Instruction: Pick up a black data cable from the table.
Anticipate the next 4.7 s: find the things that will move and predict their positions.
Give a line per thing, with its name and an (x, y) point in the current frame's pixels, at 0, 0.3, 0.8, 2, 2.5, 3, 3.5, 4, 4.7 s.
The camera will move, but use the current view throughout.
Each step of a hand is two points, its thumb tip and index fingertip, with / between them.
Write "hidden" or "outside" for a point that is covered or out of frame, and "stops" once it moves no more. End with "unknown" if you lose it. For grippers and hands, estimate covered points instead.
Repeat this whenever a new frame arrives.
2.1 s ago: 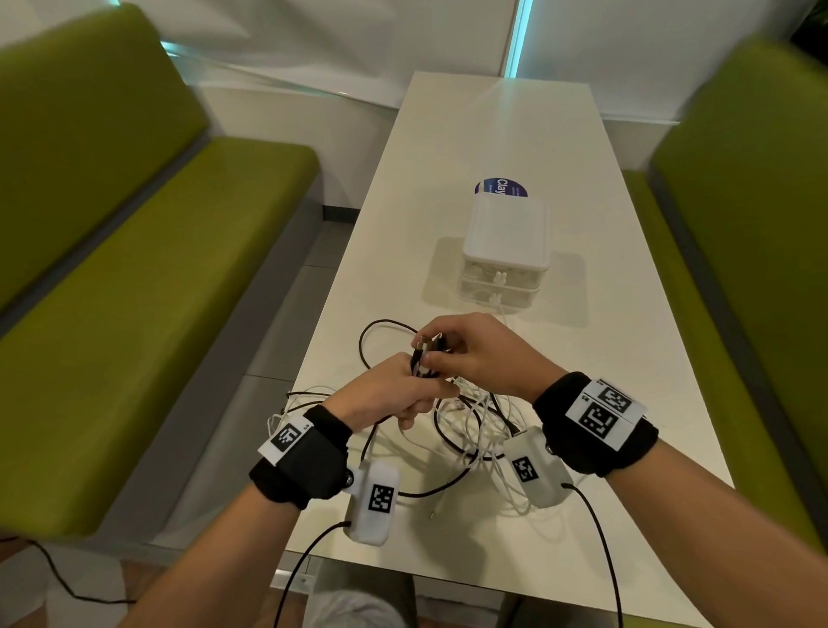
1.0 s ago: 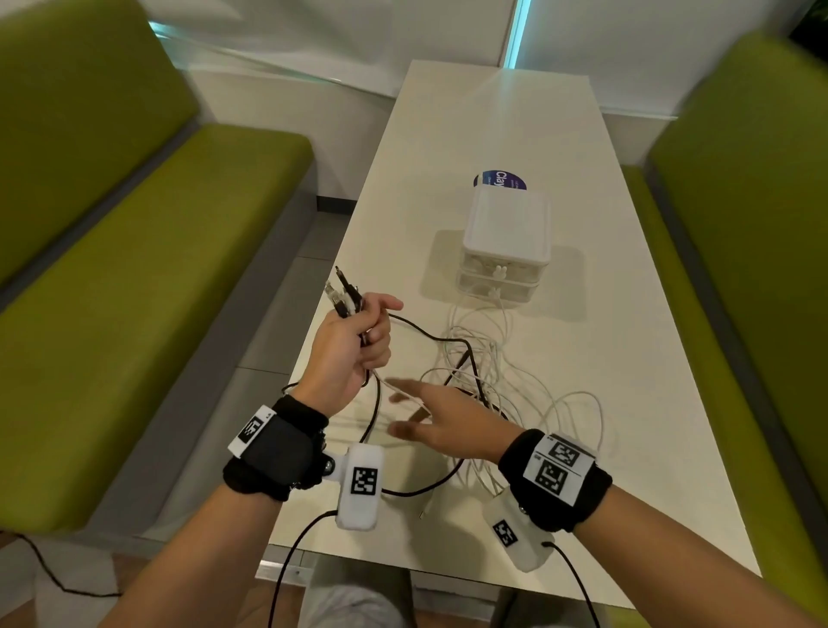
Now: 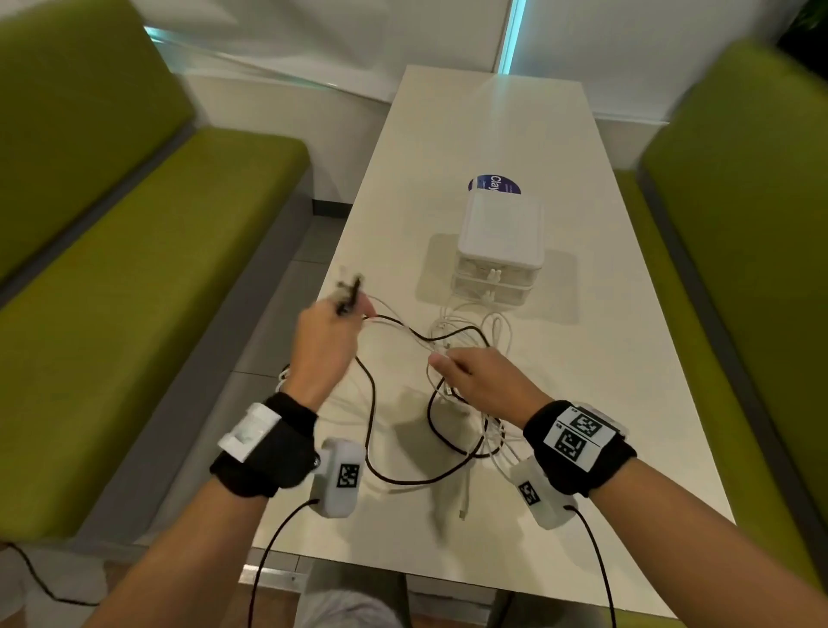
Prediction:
bunch of black and white data cables: (345, 300) (336, 301) (416, 363) (434, 373) (378, 322) (412, 356) (366, 321) (327, 335) (195, 302)
left hand: (359, 300)/(374, 316) (339, 300)/(345, 286) (410, 363)/(418, 377) (428, 374)/(458, 343) (394, 319)/(397, 338) (411, 357)/(448, 348) (360, 324)/(380, 336) (342, 340)/(351, 351) (196, 308)/(199, 309)
right hand: (431, 353)/(460, 386) (443, 354)/(472, 387) (433, 368)/(452, 397) (437, 391)/(440, 396) (444, 379)/(467, 409) (444, 370)/(462, 402) (442, 360)/(461, 390) (413, 341)/(413, 370) (359, 370)/(360, 364)

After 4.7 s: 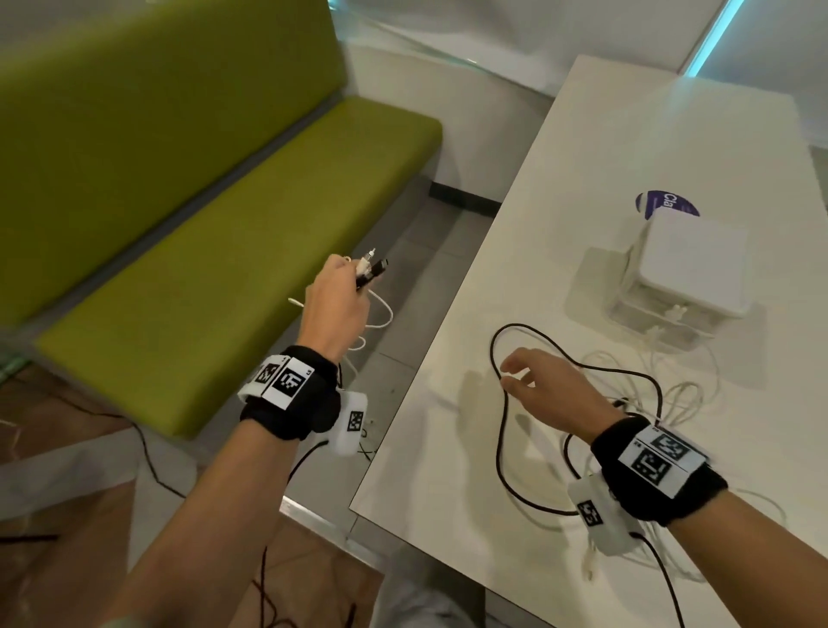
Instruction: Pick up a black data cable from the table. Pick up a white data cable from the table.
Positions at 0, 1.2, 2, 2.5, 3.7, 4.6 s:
bunch of black and white data cables: (366, 272) (540, 355) (590, 360) (602, 370) (608, 385) (539, 304)
white data cable: hidden (576, 401) (662, 417) (684, 409) (657, 428) (661, 350)
left hand: (367, 278)/(367, 279) (567, 345)/(573, 378) (643, 356)/(623, 397) (646, 367)/(651, 393) (594, 385)/(587, 397) (553, 295)/(577, 294)
right hand: (503, 378)/(501, 371) (601, 412)/(566, 379) (629, 356)/(620, 369) (623, 396)/(631, 361) (599, 398)/(592, 417) (665, 347)/(665, 392)

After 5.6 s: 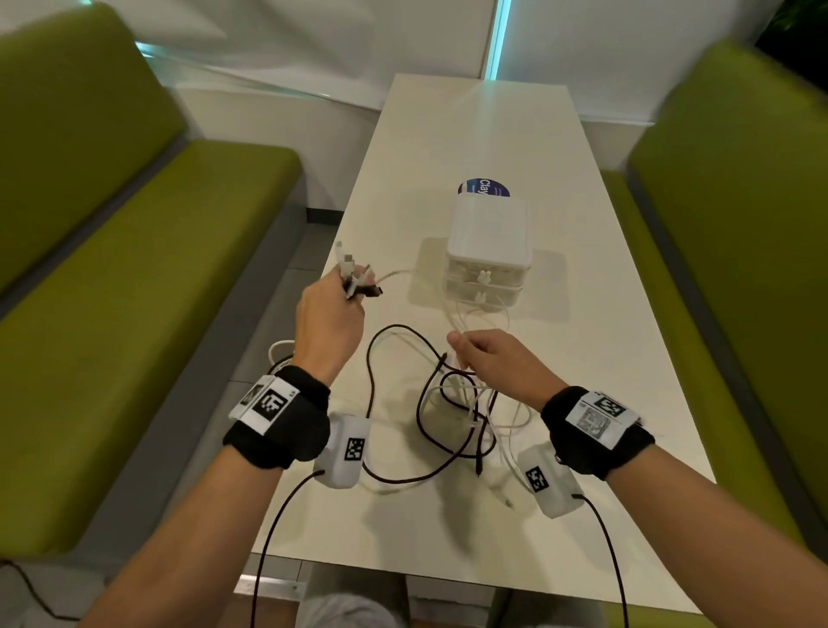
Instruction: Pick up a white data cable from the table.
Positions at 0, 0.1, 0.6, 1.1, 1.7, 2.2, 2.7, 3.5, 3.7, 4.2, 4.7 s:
bunch of black and white data cables: (356, 281) (362, 290) (426, 341) (379, 312) (410, 347) (407, 346) (398, 330) (290, 311) (200, 306) (187, 319) (188, 323)
white data cable: (427, 280) (435, 270) (416, 302) (427, 321) (446, 302) (452, 302) (440, 273) (346, 285) (313, 299) (286, 290) (225, 287)
left hand: (346, 294)/(370, 279) (353, 303)/(372, 263) (406, 347)/(441, 329) (374, 320)/(402, 311) (432, 356)/(442, 357) (408, 358)/(437, 356) (421, 319)/(426, 311) (291, 313)/(314, 307) (211, 304)/(239, 307) (202, 300)/(226, 317) (205, 304)/(228, 323)
right hand: (448, 331)/(471, 370) (451, 328)/(462, 367) (438, 354)/(450, 378) (459, 334)/(457, 367) (459, 309)/(446, 344) (515, 280)/(494, 302) (498, 268)/(473, 284) (363, 349)/(362, 345) (382, 366)/(384, 372) (324, 337)/(330, 318) (284, 331)/(274, 331)

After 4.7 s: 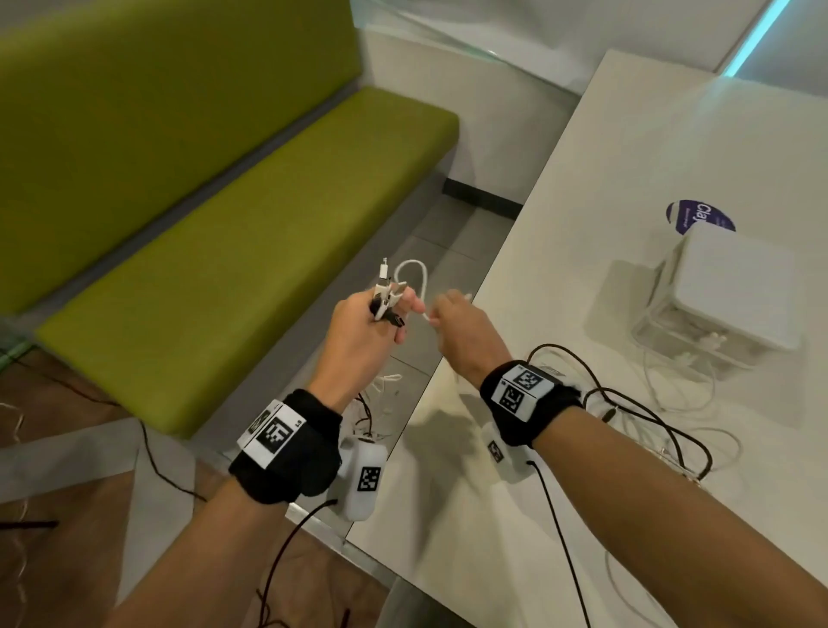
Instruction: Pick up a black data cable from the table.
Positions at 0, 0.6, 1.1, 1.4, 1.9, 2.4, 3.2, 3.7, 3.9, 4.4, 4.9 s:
bunch of black and white data cables: (386, 303) (448, 312) (564, 381) (566, 386) (566, 389) (590, 367) (583, 334) (648, 439) (629, 454) (602, 367) (613, 389)
black data cable: (624, 404) (624, 404) (624, 404) (632, 406) (622, 407) (672, 418) (678, 437) (654, 404) (660, 419) (667, 427) (675, 433)
left hand: (408, 288)/(423, 314) (470, 295)/(487, 324) (596, 371)/(596, 405) (588, 377)/(595, 416) (602, 376)/(592, 426) (637, 352)/(640, 406) (634, 320)/(665, 365) (619, 439)/(621, 455) (617, 456)/(605, 471) (621, 371)/(658, 382) (643, 395)/(656, 408)
right hand: (447, 325)/(437, 322) (523, 362)/(513, 362) (581, 437)/(588, 444) (567, 487)/(586, 476) (629, 438)/(630, 443) (623, 478)/(609, 470) (610, 479)/(649, 515) (636, 456)/(628, 474) (656, 453)/(657, 485) (645, 427)/(646, 470) (632, 452)/(659, 485)

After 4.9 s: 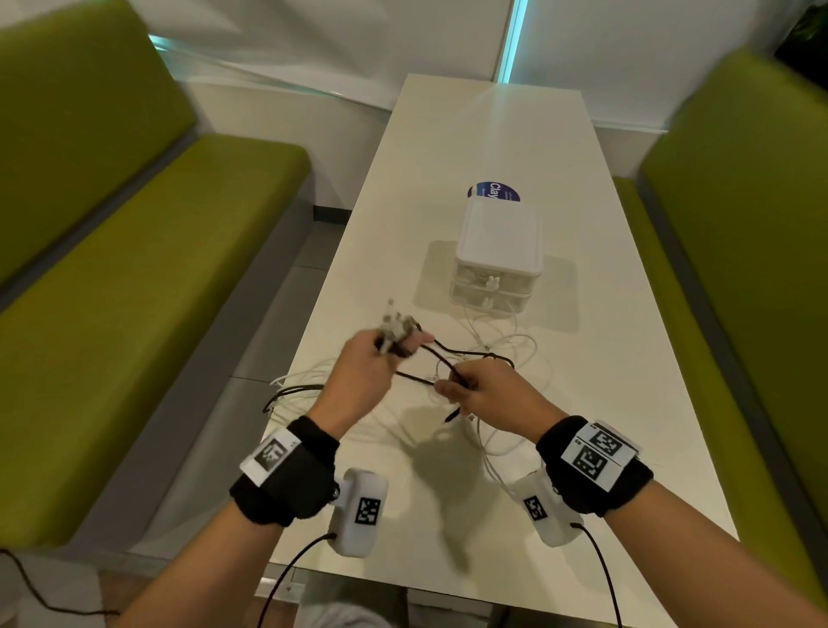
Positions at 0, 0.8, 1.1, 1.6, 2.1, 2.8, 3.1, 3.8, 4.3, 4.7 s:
bunch of black and white data cables: (395, 335) (418, 363) (358, 325) (408, 382) (412, 382) (326, 318) (351, 334) (350, 353) (339, 354) (346, 361)
black data cable: (448, 355) (452, 353) (429, 362) (417, 332) (395, 334) (386, 346) (402, 349) (418, 348) (416, 350) (428, 342)
left hand: (415, 333)/(429, 340) (440, 364)/(434, 380) (372, 322)/(370, 316) (408, 391)/(415, 375) (435, 398)/(425, 387) (374, 318)/(368, 316) (394, 337)/(386, 332) (340, 367)/(363, 366) (336, 365)/(330, 351) (338, 371)/(343, 360)
right hand: (434, 382)/(462, 401) (420, 404)/(437, 432) (441, 382)/(458, 407) (433, 336)/(427, 369) (413, 336)/(389, 345) (419, 415)/(421, 421) (391, 401)/(388, 383) (438, 419)/(443, 426) (491, 342)/(491, 353) (480, 346)/(487, 359)

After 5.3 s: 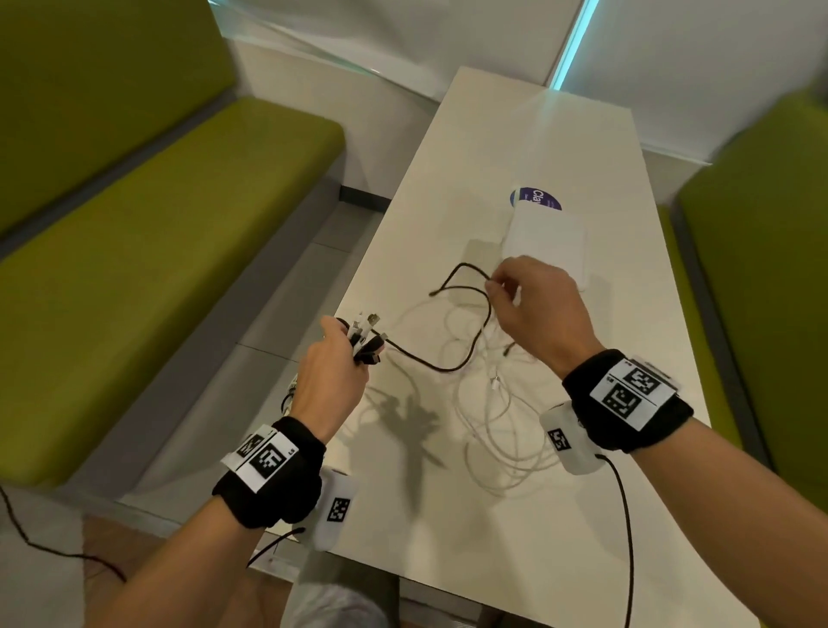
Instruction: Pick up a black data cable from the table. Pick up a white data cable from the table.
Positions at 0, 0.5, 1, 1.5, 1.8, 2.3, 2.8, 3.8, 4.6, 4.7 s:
bunch of black and white data cables: (365, 341) (330, 339) (266, 325) (205, 327) (195, 321) (206, 314) (250, 303) (340, 302) (446, 340) (448, 341)
black data cable: (466, 295) (385, 311) (389, 300) (294, 312) (311, 302) (253, 363) (275, 382) hidden hidden hidden
white data cable: (502, 409) (502, 409) (502, 409) (502, 409) (502, 409) (502, 409) (502, 409) (502, 409) (509, 389) (506, 393)
left hand: (355, 357)/(347, 342) (344, 341)/(306, 338) (284, 327)/(262, 318) (219, 314)/(232, 333) (212, 305)/(237, 325) (224, 295)/(250, 320) (275, 288)/(297, 312) (365, 284)/(394, 310) (471, 328)/(480, 374) (469, 331)/(480, 377)
right hand: (490, 281)/(494, 287) (396, 283)/(398, 286) (296, 340)/(305, 338) (268, 348)/(264, 320) (259, 372)/(248, 337) (260, 331)/(256, 335) (297, 357)/(290, 367) (362, 362)/(367, 369) (500, 396)/(506, 408) (489, 395)/(501, 402)

